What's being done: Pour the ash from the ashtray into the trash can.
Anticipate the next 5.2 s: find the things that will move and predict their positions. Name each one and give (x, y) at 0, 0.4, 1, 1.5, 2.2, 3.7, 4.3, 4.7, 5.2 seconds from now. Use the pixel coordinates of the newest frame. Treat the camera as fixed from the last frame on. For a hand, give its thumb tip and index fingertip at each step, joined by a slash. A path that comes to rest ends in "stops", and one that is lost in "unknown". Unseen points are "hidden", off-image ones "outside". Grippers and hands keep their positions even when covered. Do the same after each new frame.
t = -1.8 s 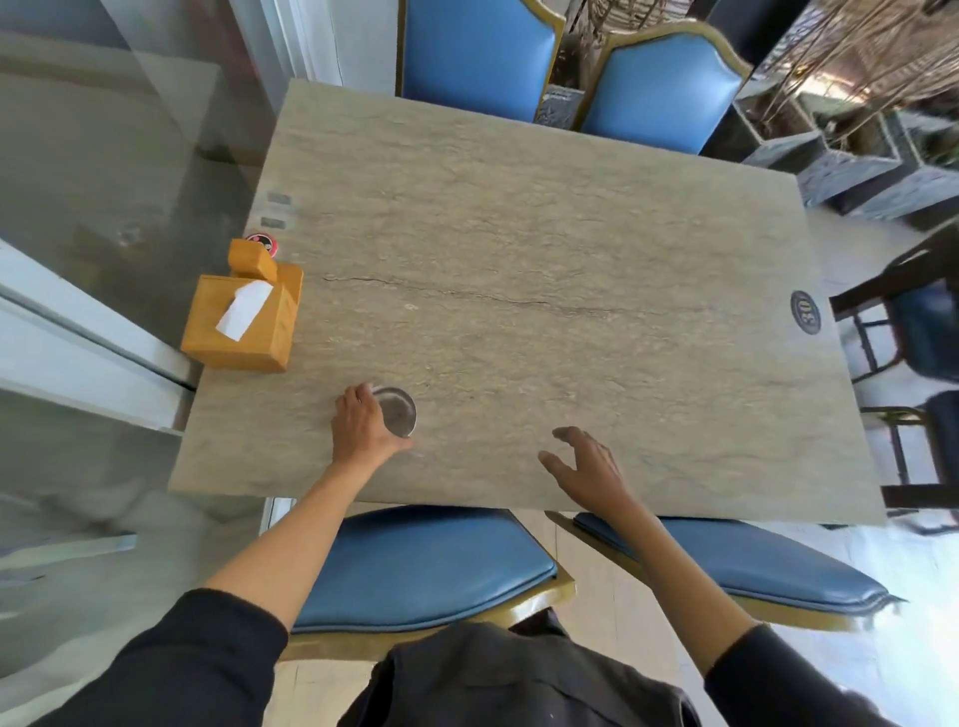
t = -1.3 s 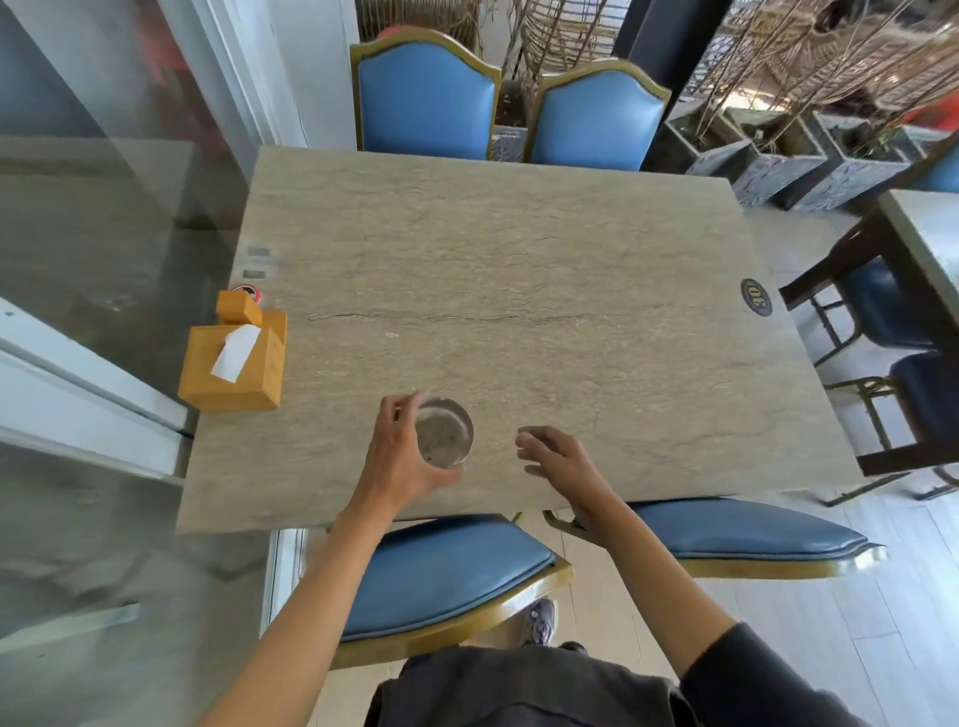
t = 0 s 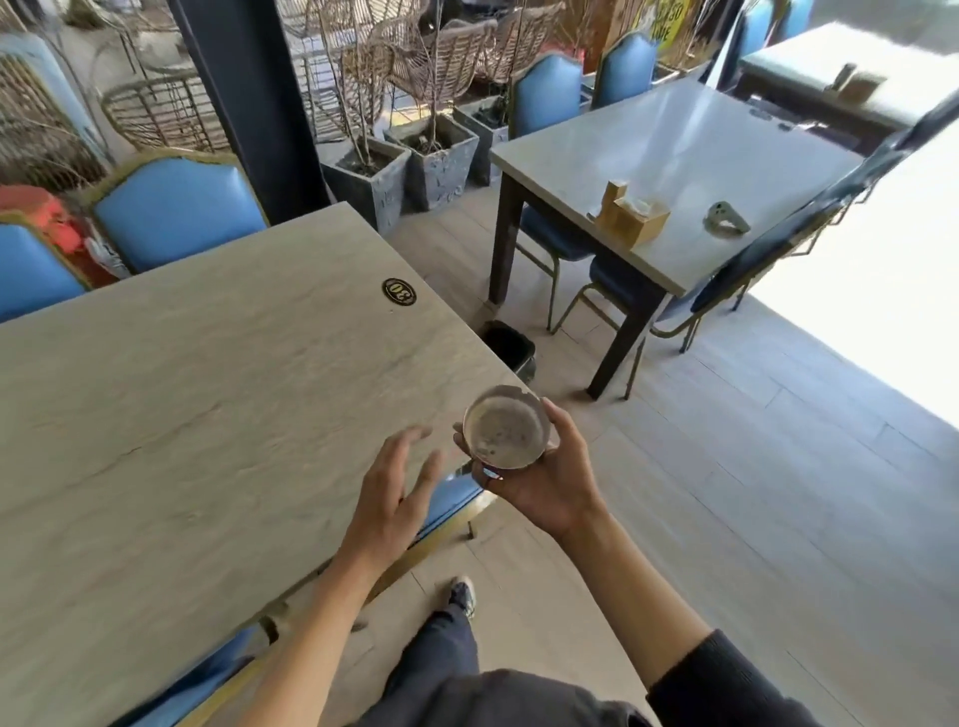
round metal ashtray: (505, 429) (580, 366) (611, 303) (605, 277) (539, 296) (502, 339) stops
left hand: (444, 453)/(432, 425) (494, 409)/(491, 396) (547, 346)/(538, 335) (562, 316)/(546, 316) (500, 358)/(499, 362) (482, 382)/(473, 388) stops
right hand: (527, 400)/(474, 411) (600, 345)/(555, 356) (622, 279)/(586, 303) (610, 253)/(586, 281) (538, 283)/(527, 300) (496, 330)/(497, 336) stops

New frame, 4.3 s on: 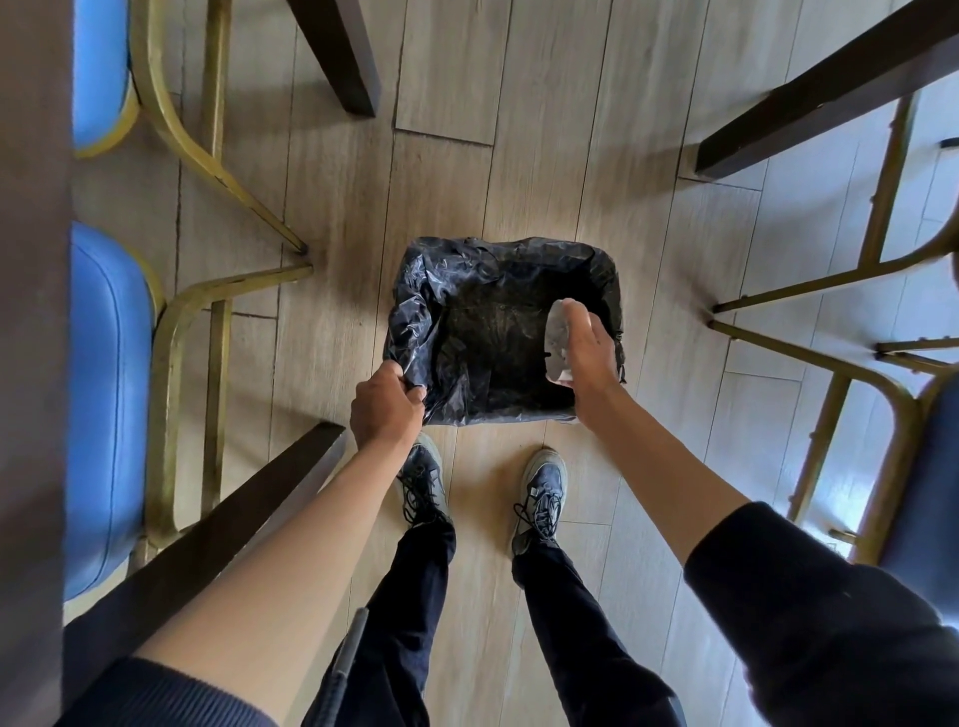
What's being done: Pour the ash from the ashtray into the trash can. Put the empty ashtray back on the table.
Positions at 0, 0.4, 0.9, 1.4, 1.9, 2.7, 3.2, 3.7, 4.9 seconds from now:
round metal ashtray: (560, 343) (556, 343) (556, 338) (560, 324) (550, 320) (528, 345) (526, 371) (553, 353) hidden
right hand: (562, 307)/(551, 313) (556, 309)/(546, 322) (548, 316)/(551, 307) (551, 308)/(559, 296) (541, 313)/(553, 289) (499, 352)/(539, 326) (503, 387)/(536, 368) (536, 344)/(553, 347) unknown

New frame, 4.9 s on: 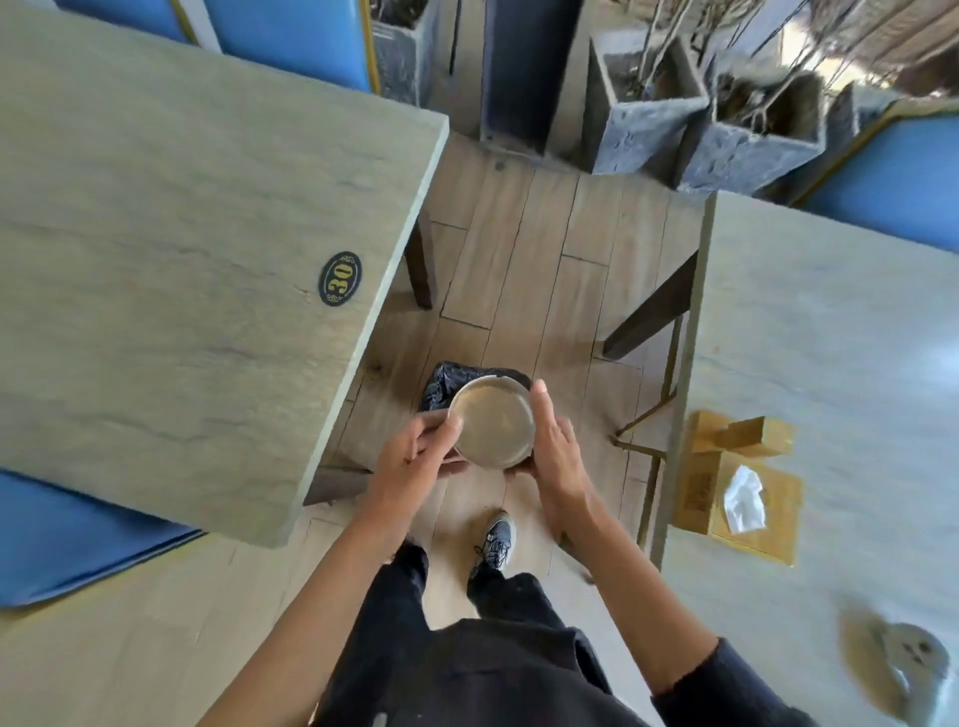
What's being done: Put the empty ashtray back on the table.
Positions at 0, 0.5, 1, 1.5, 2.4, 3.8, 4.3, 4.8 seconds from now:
round metal ashtray: (491, 423) (314, 515) outside outside outside outside (20, 216) (21, 185)
left hand: (457, 419)/(464, 419) (272, 529)/(293, 522) outside outside outside (8, 235)/outside (39, 240)/(8, 195) (42, 210)/(6, 165)
right hand: (543, 381)/(493, 395) (353, 459)/(325, 494) (148, 544)/(142, 558) (96, 469)/(109, 468) (63, 344)/(96, 311) (79, 322)/(114, 296) stops

